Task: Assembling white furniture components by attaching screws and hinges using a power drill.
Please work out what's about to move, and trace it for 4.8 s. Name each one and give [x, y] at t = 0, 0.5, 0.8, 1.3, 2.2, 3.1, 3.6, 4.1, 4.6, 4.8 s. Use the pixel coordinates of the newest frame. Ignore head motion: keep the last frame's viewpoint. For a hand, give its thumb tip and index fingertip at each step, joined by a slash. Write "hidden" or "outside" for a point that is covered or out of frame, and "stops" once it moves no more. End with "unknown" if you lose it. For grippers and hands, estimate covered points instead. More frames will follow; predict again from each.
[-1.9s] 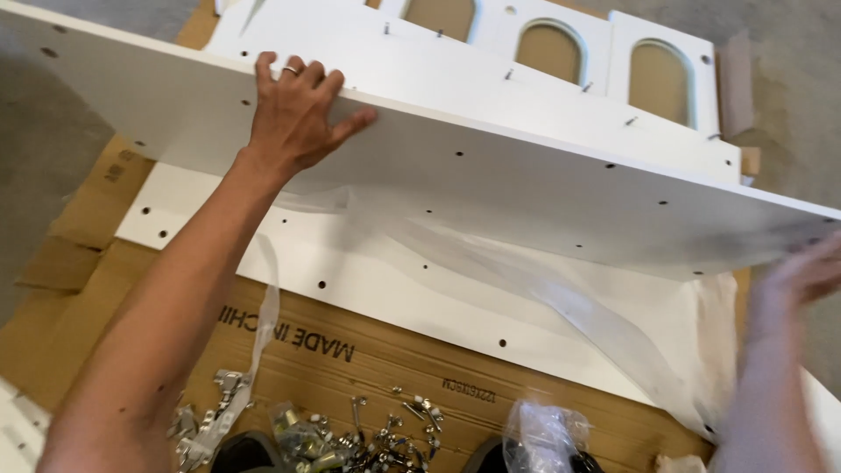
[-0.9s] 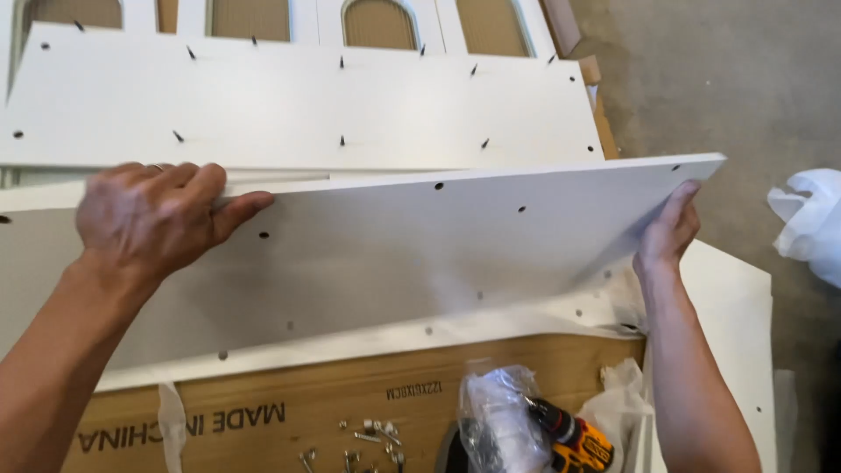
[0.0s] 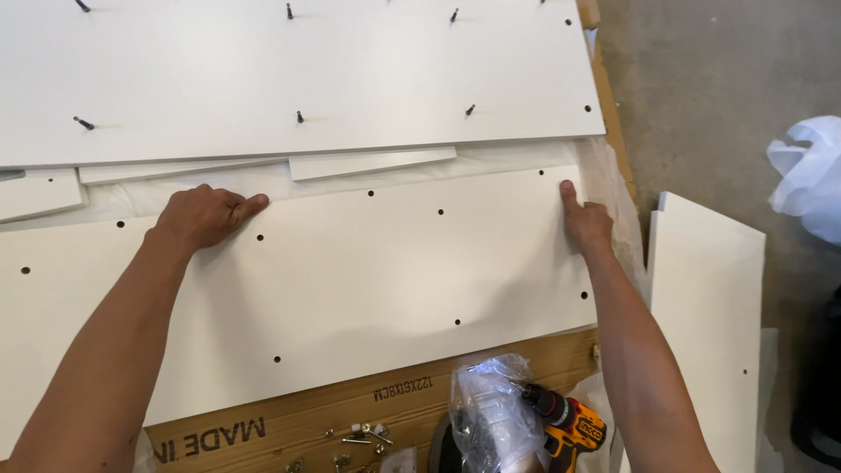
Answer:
long white panel studded with screws: [296, 68] [296, 68] [296, 68] [295, 63] outside [293, 45] [297, 111] [393, 210] stops
left hand: [267, 196]/[243, 223] [207, 178]/[207, 163] [222, 161]/[233, 123] [191, 113]/[207, 91] outside [201, 109]/[240, 81] [251, 204]/[265, 182] outside/[135, 446] outside outside
right hand: [566, 181]/[581, 213] [542, 181]/[562, 173] [497, 126]/[495, 142] [533, 96]/[530, 105] [475, 244]/[489, 209] [474, 244]/[490, 217] [478, 247]/[492, 221] [463, 272]/[471, 242] outside/[340, 471] outside/[354, 472]

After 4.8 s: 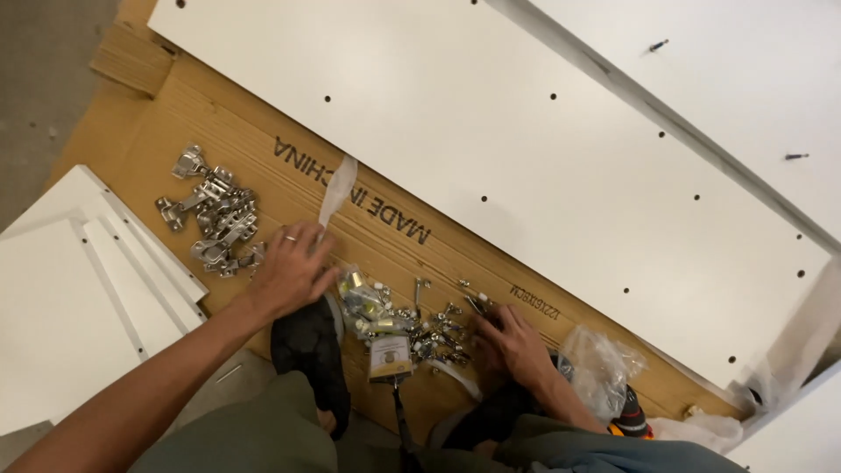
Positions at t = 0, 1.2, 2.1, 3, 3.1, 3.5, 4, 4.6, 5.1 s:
metal cam screw: hidden hidden [529, 296] [623, 289] stops
metal cam screw: hidden hidden hidden hidden hidden hidden [495, 324] [516, 298] [668, 142]
left hand: [339, 271]/[333, 240] [432, 327]/[432, 311] [480, 303]/[458, 315] [449, 306]/[451, 297] [455, 307]/[454, 298] [469, 313]/[466, 313] [482, 330]/[492, 323] [506, 310]/[489, 304] [478, 314]/[460, 305]
right hand: [474, 335]/[471, 317] [453, 328]/[463, 335] [547, 300]/[541, 304] [628, 285]/[635, 286] [608, 287]/[628, 276] [480, 340]/[493, 336] [489, 339]/[493, 337] [521, 297]/[503, 321] [670, 149]/[659, 159]

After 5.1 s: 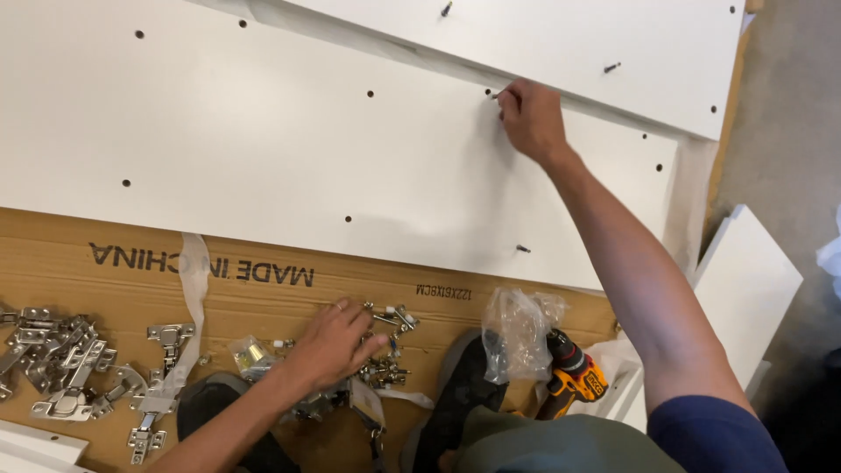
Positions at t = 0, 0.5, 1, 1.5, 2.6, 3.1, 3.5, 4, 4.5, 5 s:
metal cam screw: [497, 95] [483, 82] [493, 85] stops
left hand: [384, 335]/[369, 329] [378, 348]/[383, 335] [350, 374]/[373, 355] [361, 357]/[366, 330] [319, 339]/[345, 322] [346, 323]/[344, 313] [346, 333]/[340, 307] [328, 348]/[342, 315] [310, 323]/[307, 301] [299, 334]/[293, 331]
right hand: [503, 100]/[498, 113] [492, 87]/[499, 98] [457, 149]/[475, 114] [403, 352]/[399, 333] [386, 335]/[379, 325] [368, 341]/[371, 334] [362, 360]/[363, 356] [369, 344]/[366, 335] [371, 338]/[370, 328] [377, 338]/[375, 328]

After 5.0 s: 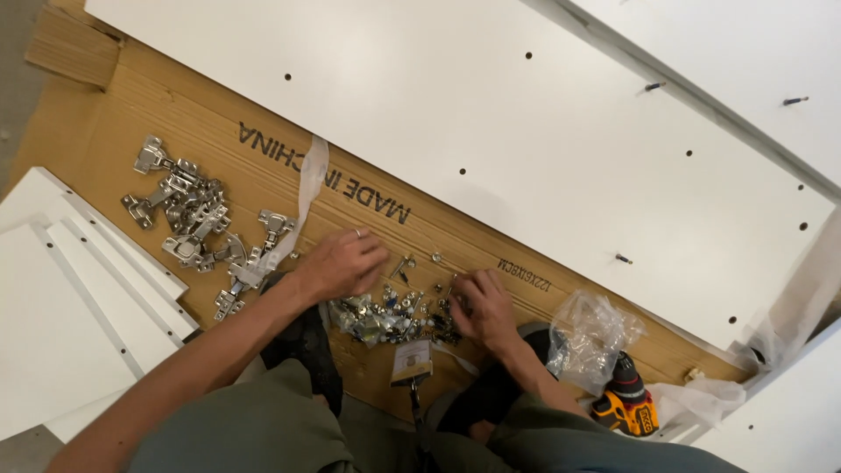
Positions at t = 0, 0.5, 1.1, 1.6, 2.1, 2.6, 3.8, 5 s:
metal cam screw: hidden hidden [444, 261] [532, 92] [532, 36] [528, 48] stops
left hand: [384, 267]/[380, 262] [389, 303]/[391, 294] [439, 254]/[427, 271] [442, 293]/[438, 288] [411, 322]/[419, 312] [417, 325]/[425, 322] [411, 288]/[411, 281] unknown
right hand: [449, 296]/[452, 286] [424, 299]/[422, 293] [450, 262]/[448, 272] [541, 100]/[536, 105] [557, 59]/[553, 62] [563, 69]/[550, 73] [431, 276]/[433, 268] outside

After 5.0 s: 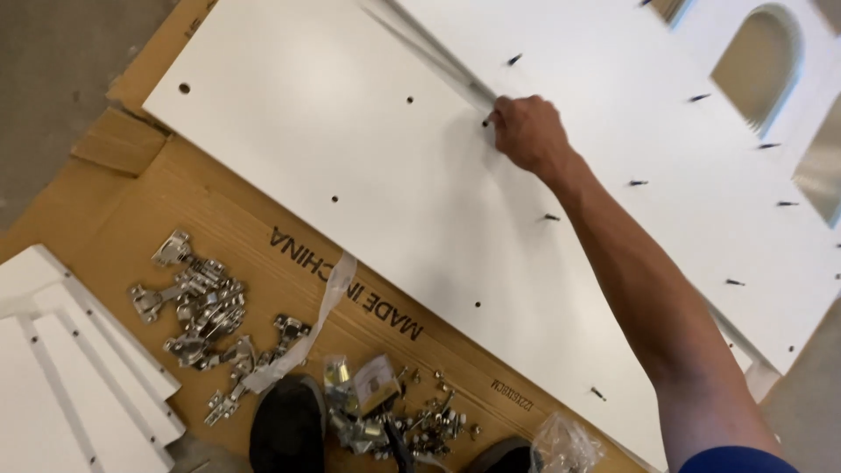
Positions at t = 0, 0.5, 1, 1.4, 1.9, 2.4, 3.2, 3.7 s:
metal cam screw: hidden hidden hidden hidden hidden hidden [456, 429] [471, 382]
right hand: [500, 116]/[504, 121] [500, 125]/[506, 142] [498, 129]/[495, 134] [495, 137]/[489, 125] outside/[506, 457] [445, 437]/[443, 428] [466, 427]/[460, 418] [480, 384]/[471, 399]

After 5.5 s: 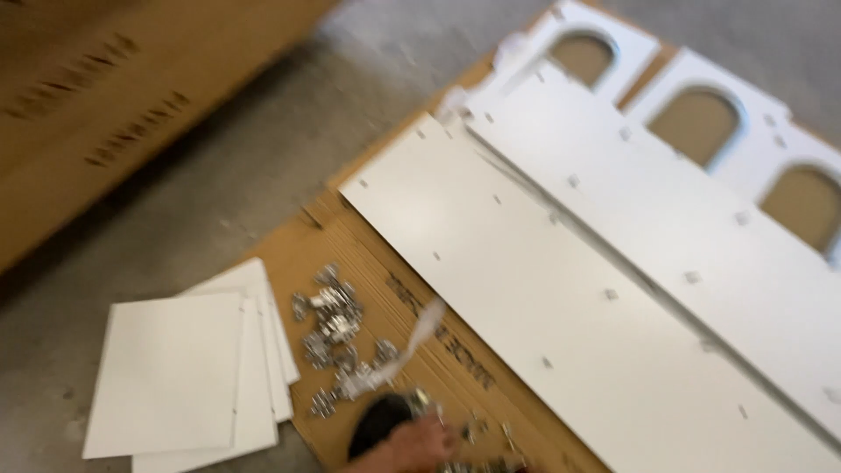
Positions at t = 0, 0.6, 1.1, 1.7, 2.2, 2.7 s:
metal cam screw: hidden hidden hidden [488, 470] [514, 434] [485, 329]
left hand: [444, 447]/[449, 447] [458, 424]/[462, 418] [474, 469]/[477, 458] [489, 472]/[502, 455] [513, 431]/[515, 426] [461, 364]/[451, 386]

